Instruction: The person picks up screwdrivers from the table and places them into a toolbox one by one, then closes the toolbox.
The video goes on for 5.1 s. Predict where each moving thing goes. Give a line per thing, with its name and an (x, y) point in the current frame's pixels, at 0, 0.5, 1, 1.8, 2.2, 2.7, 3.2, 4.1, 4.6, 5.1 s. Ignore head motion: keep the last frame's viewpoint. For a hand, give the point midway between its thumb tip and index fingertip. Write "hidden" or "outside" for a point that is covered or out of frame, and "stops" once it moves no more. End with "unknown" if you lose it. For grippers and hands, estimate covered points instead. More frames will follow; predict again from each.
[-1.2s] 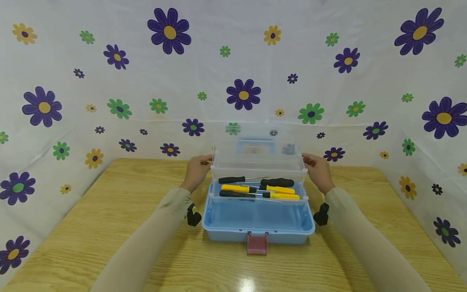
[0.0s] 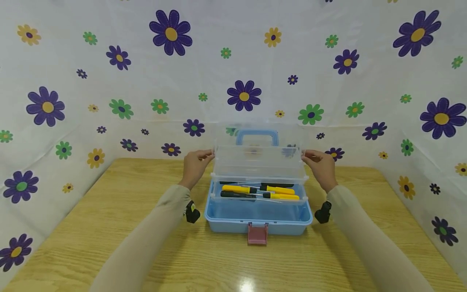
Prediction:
left hand: (208, 152) (205, 150) (204, 153) (202, 163) (201, 166) (203, 172) (203, 176) (204, 184) stops
right hand: (291, 154) (293, 153) (295, 154) (298, 167) (297, 172) (296, 178) (296, 180) (294, 194) stops

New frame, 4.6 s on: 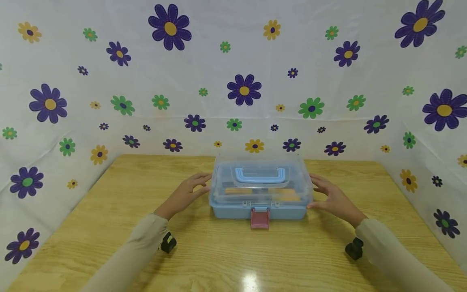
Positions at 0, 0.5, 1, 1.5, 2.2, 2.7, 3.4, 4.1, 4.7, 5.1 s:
left hand: (207, 178) (207, 179) (206, 178) (214, 177) (226, 182) (227, 180) (227, 180) (224, 177) stops
right hand: (293, 188) (292, 187) (294, 188) (289, 192) (251, 224) (251, 226) (250, 220) (249, 199) (248, 202) (248, 204)

